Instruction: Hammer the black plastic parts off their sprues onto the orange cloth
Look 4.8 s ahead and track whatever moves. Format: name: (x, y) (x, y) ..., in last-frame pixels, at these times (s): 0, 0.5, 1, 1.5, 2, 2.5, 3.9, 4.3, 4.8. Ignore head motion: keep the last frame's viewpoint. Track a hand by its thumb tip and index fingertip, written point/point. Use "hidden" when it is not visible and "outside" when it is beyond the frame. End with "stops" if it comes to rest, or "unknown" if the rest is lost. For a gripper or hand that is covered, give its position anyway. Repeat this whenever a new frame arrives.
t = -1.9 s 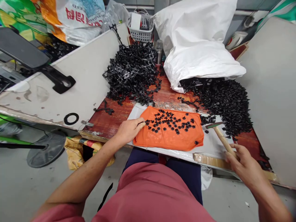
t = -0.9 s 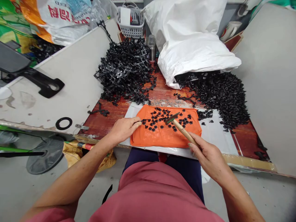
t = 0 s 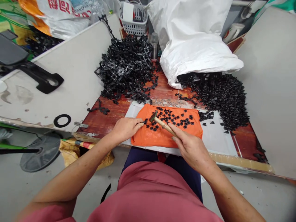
wooden-handled hammer: (166, 128) (159, 126) (169, 125) (174, 131) (173, 132) (173, 133) (157, 127) (159, 125) (168, 122)
right hand: (176, 137)/(169, 124) (167, 135)/(162, 122) (176, 136)/(171, 121) (182, 144)/(177, 130) (181, 144)/(176, 130) (180, 144)/(176, 130) (171, 138)/(160, 123) (169, 137)/(161, 122) (174, 133)/(169, 117)

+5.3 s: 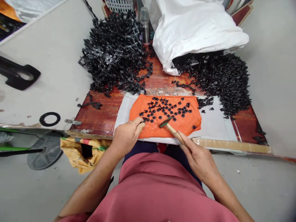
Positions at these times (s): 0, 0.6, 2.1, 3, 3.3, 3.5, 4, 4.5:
wooden-handled hammer: (176, 135) (177, 135) (162, 126) (160, 124) (169, 118) (158, 131) (177, 129) (179, 132)
black plastic sprue piece: (143, 120) (144, 119) (146, 120) (150, 131) (158, 129) (152, 141) (135, 122) (143, 125)
left hand: (142, 124)/(142, 126) (144, 122)/(143, 125) (146, 123)/(145, 124) (150, 128)/(149, 124) (140, 132)/(141, 124) (152, 144)/(156, 137) (135, 117)/(134, 122) (145, 120)/(141, 125)
right hand: (184, 146)/(178, 132) (181, 144)/(177, 132) (174, 137)/(165, 121) (156, 136)/(156, 133) (164, 132)/(162, 129) (159, 143)/(157, 140) (179, 139)/(176, 140) (181, 140)/(178, 139)

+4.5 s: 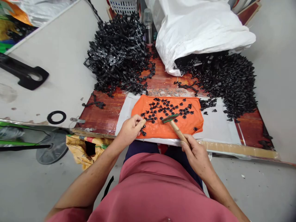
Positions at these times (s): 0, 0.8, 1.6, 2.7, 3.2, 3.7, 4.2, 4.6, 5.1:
wooden-handled hammer: (179, 133) (174, 125) (169, 126) (175, 133) (179, 132) (180, 121) (177, 127) (176, 136) (175, 136)
black plastic sprue piece: (144, 125) (145, 125) (144, 128) (139, 118) (144, 122) (166, 138) (143, 127) (145, 120) (146, 119)
left hand: (146, 121)/(142, 125) (147, 122)/(144, 128) (140, 122)/(145, 121) (147, 113)/(141, 111) (149, 117)/(144, 112) (154, 140)/(157, 129) (140, 119)/(141, 122) (142, 112)/(142, 114) (143, 111)/(144, 113)
right hand: (182, 142)/(179, 140) (183, 138)/(178, 123) (177, 136)/(172, 124) (181, 142)/(175, 129) (181, 140)/(176, 135) (173, 134)/(172, 134) (175, 139)/(174, 140) (180, 146)/(176, 141) (180, 145)/(176, 142)

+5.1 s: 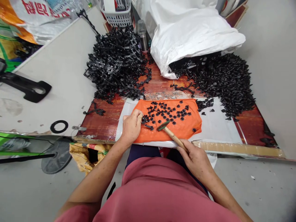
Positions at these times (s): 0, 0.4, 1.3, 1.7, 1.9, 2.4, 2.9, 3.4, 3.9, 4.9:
wooden-handled hammer: (174, 138) (175, 138) (179, 137) (179, 138) (175, 128) (168, 128) (180, 131) (186, 133) (189, 133) (190, 133)
black plastic sprue piece: (145, 123) (139, 118) (152, 125) (152, 126) (152, 126) (152, 126) (152, 130) hidden hidden hidden
black plastic sprue piece: (182, 89) (182, 89) (182, 89) (182, 89) (182, 89) (182, 89) (182, 89) (182, 89) (195, 81) (141, 118)
left hand: (141, 115)/(142, 117) (134, 112)/(138, 112) (146, 119)/(149, 121) (147, 120)/(147, 122) (147, 120)/(147, 121) (147, 120)/(146, 120) (152, 121)/(152, 122) (174, 76)/(171, 77) (188, 83)/(191, 82) (138, 117)/(141, 119)
right hand: (180, 147)/(176, 144) (179, 147)/(176, 144) (183, 147)/(179, 143) (184, 147)/(179, 142) (184, 140)/(178, 125) (179, 139)/(172, 124) (189, 144)/(182, 128) (193, 144)/(189, 131) stops

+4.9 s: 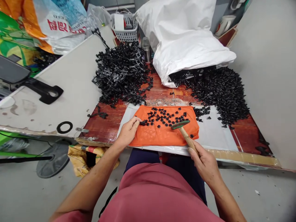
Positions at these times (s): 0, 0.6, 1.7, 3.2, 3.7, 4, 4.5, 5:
wooden-handled hammer: (188, 139) (188, 139) (188, 139) (159, 128) (159, 127) (167, 127) (168, 130) (167, 124)
black plastic sprue piece: (141, 122) (142, 123) (141, 124) (142, 123) (135, 132) (135, 127) (146, 135) (158, 141)
left hand: (139, 122)/(141, 123) (142, 124)/(143, 126) (143, 124)/(142, 126) (143, 125)/(143, 126) (133, 132)/(140, 136) (130, 128)/(132, 130) (149, 129)/(153, 122) (160, 138)/(162, 134)
right hand: (191, 149)/(187, 138) (190, 149)/(187, 139) (190, 148)/(187, 138) (168, 136)/(162, 123) (167, 135)/(160, 122) (174, 138)/(169, 123) (170, 140)/(167, 129) (162, 135)/(162, 135)

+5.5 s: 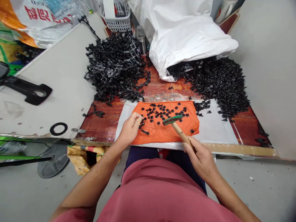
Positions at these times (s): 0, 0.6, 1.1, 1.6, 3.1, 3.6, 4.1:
wooden-handled hammer: (181, 134) (180, 140) (179, 140) (169, 124) (175, 121) (180, 139) (179, 141)
black plastic sprue piece: (142, 126) (149, 125) (149, 125) (150, 126) (148, 123) (145, 126) (150, 122)
left hand: (140, 118)/(141, 121) (146, 118)/(147, 120) (146, 119)/(146, 122) (147, 119)/(148, 121) (150, 126)/(152, 117) (148, 129)/(146, 128) (151, 123)/(152, 123)
right hand: (185, 143)/(180, 141) (185, 149)/(181, 142) (184, 148)/(180, 140) (179, 135)/(173, 121) (180, 131)/(175, 121) (186, 148)/(180, 140) (185, 150)/(180, 139)

